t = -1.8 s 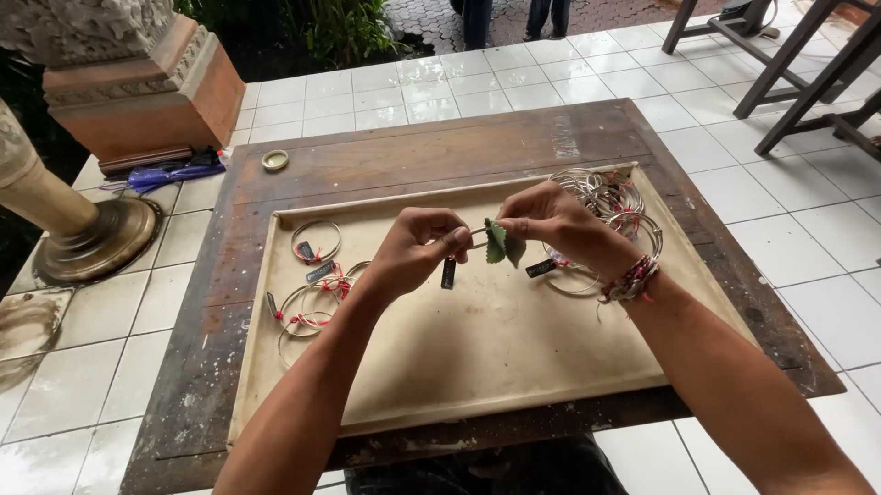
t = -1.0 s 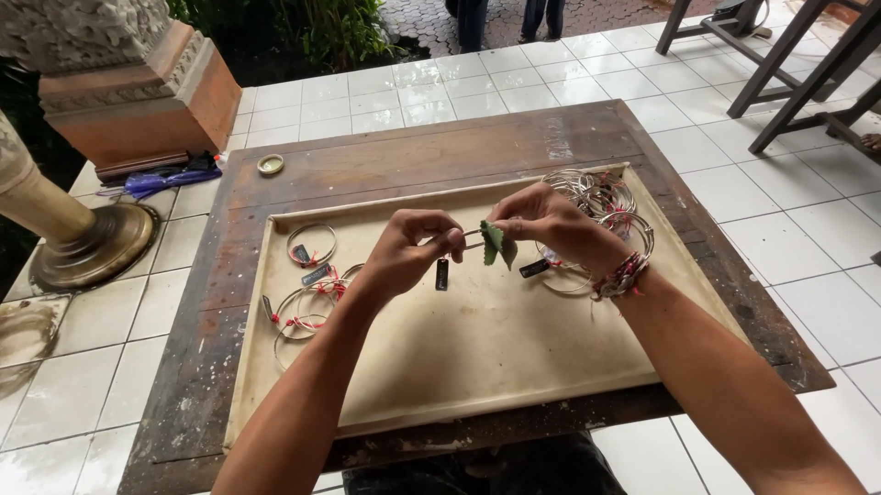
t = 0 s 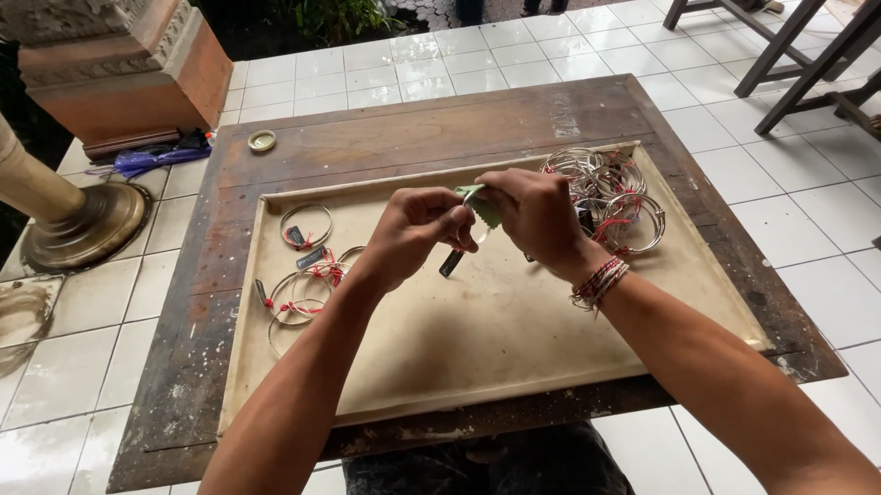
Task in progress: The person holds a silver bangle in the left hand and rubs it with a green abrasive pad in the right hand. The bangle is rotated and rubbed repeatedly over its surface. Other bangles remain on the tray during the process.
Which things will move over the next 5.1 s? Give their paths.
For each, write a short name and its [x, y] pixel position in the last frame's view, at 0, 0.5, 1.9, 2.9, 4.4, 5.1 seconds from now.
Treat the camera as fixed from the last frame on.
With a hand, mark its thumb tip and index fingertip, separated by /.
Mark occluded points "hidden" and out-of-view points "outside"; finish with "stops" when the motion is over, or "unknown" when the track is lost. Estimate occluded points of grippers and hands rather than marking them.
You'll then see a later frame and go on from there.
silver bangle with tag: [471, 220] [479, 208] [479, 218] [477, 215] [474, 219] [491, 210]
left hand: [470, 208]/[477, 216] [477, 215]/[485, 219] [478, 217]/[485, 226] [474, 223]/[484, 226] [477, 224]/[485, 229] [484, 235]/[497, 232]
right hand: [479, 188]/[474, 184] [485, 185]/[482, 181] [484, 192]/[477, 188] [486, 198]/[478, 192] [486, 193]/[479, 191] [485, 198]/[479, 201]

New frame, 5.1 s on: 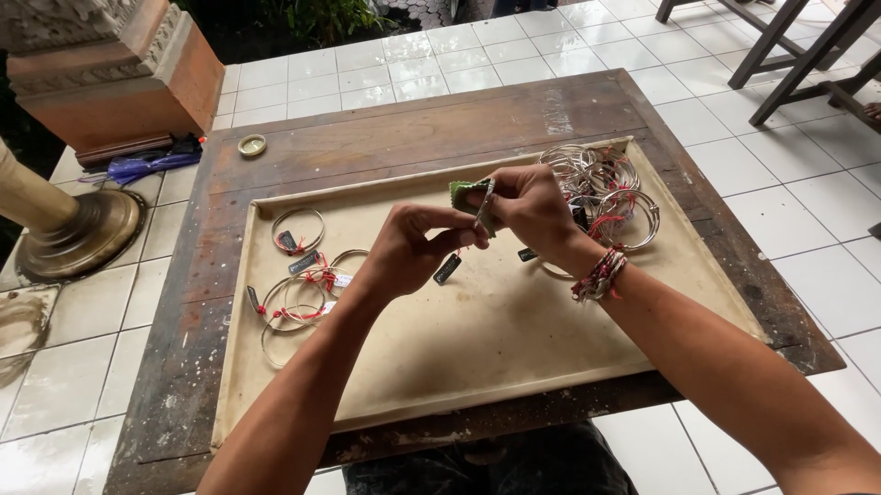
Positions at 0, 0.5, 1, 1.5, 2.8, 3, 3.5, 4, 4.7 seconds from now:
silver bangle with tag: [485, 208] [476, 202] [470, 217] [467, 226] [461, 201] [468, 213] [466, 220] [462, 230] [474, 234]
green abrasive pad: [468, 195] [479, 193] [472, 196] [471, 208] [488, 209] [494, 215] [488, 223] [488, 233] [498, 233]
left hand: [478, 234]/[491, 230] [472, 219]/[484, 225] [471, 224]/[481, 231] [475, 211]/[485, 227] [435, 185]/[454, 192] [450, 202]/[463, 207] [455, 215]/[468, 223] [465, 225]/[471, 221] [469, 231]/[474, 232]
right hand: [478, 196]/[472, 199] [481, 181]/[481, 180] [484, 185]/[475, 184] [476, 196]/[467, 199] [486, 200]/[478, 203] [493, 208]/[484, 216] [480, 215]/[470, 224] [484, 227]/[474, 236] [490, 220]/[483, 232]

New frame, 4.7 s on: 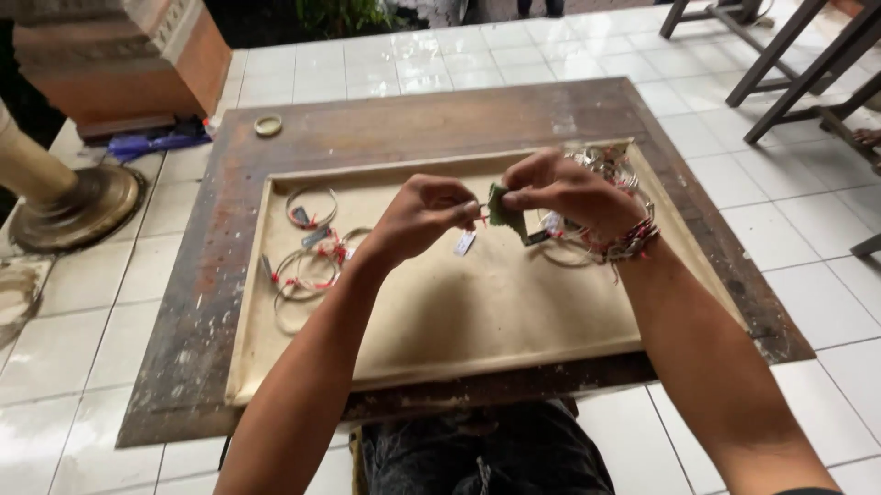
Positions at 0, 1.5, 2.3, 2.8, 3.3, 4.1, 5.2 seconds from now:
left hand: [479, 209]/[483, 211] [475, 208]/[482, 212] [475, 204]/[482, 209] [477, 205]/[481, 207] [474, 206]/[481, 208] [467, 187]/[472, 190] [483, 208]/[487, 208]
right hand: [499, 199]/[492, 210] [485, 211]/[482, 220] [490, 213]/[485, 219] [486, 209]/[483, 217] [483, 207]/[477, 210] [495, 189]/[490, 203] [487, 208]/[483, 213]

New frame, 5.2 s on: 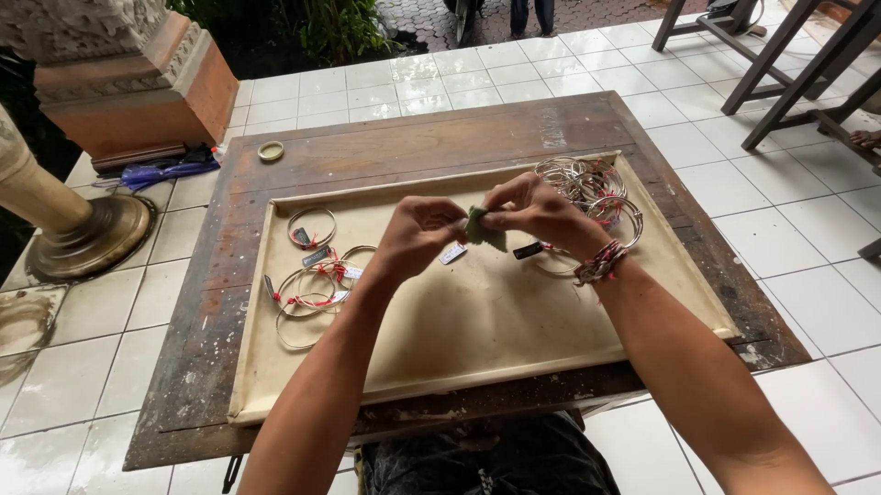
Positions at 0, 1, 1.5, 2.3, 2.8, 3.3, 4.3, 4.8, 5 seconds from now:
green abrasive pad: [485, 228] [488, 216] [485, 218] [474, 219] [476, 224] [478, 225] [466, 209] [457, 199] [465, 198]
left hand: [472, 227]/[476, 226] [460, 219]/[470, 215] [459, 219]/[468, 217] [452, 213]/[461, 212] [455, 214]/[464, 214] [455, 217]/[464, 216] [454, 203]/[461, 211] [464, 206]/[471, 216] [464, 210]/[470, 215]
right hand: [474, 227]/[471, 231] [480, 213]/[474, 220] [475, 215]/[472, 222] [468, 210]/[465, 222] [473, 216]/[468, 219] [474, 214]/[470, 220] [465, 195]/[456, 194] [466, 194]/[455, 194] [473, 188]/[466, 187]

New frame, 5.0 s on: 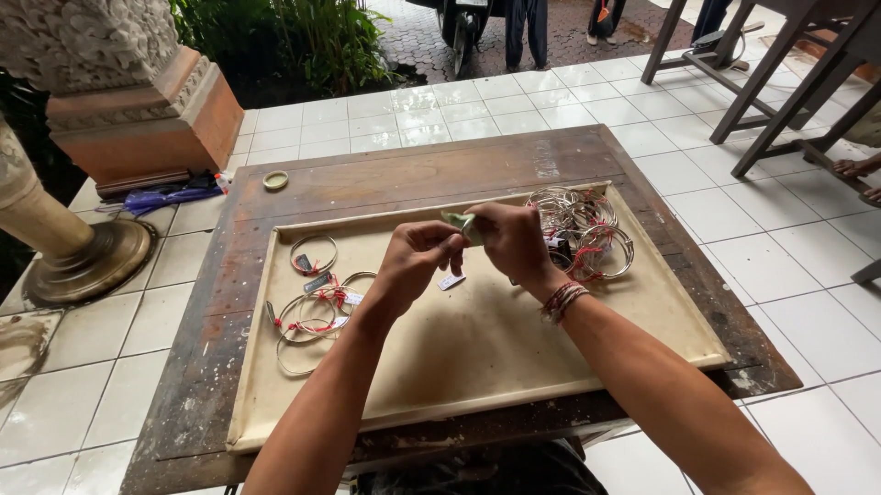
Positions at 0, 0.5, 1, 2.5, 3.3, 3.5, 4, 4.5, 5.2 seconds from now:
silver bangle with tag: [463, 238] [464, 240] [464, 239] [451, 241] [455, 261] [458, 246] [463, 243] [461, 246] [462, 250]
green abrasive pad: [463, 226] [467, 222] [469, 222] [473, 243] [475, 264] [481, 244] [478, 250] [479, 253] [477, 257]
left hand: [462, 238]/[467, 243] [467, 239]/[477, 239] [462, 236]/[477, 241] [445, 220]/[452, 229] [454, 261]/[461, 267] [454, 240]/[452, 258] [463, 236]/[467, 257] [454, 238]/[457, 258] [455, 247]/[453, 264]
right hand: [470, 217]/[464, 215] [475, 216]/[467, 210] [479, 213]/[467, 209] [477, 224]/[470, 234] [464, 252]/[466, 261] [473, 229]/[472, 244] [473, 231]/[469, 245] [474, 238]/[476, 252] [468, 248]/[469, 260]

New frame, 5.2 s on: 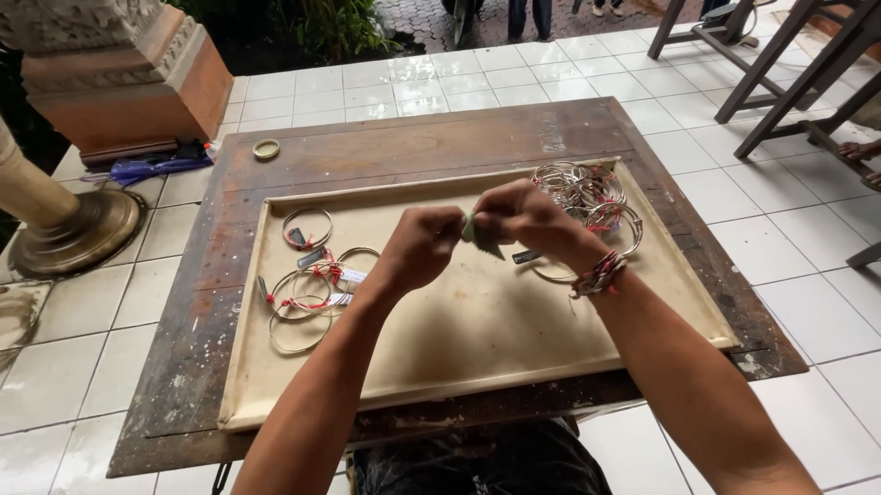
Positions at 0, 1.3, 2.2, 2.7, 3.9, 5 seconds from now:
left hand: [456, 223]/[454, 241] [451, 233]/[471, 228] [458, 226]/[469, 240] [455, 229]/[469, 236] [456, 213]/[462, 222] [456, 233]/[465, 235]
right hand: [471, 224]/[471, 237] [478, 221]/[481, 234] [479, 221]/[476, 235] [476, 223]/[477, 240] [487, 210]/[485, 227] [476, 225]/[473, 236]

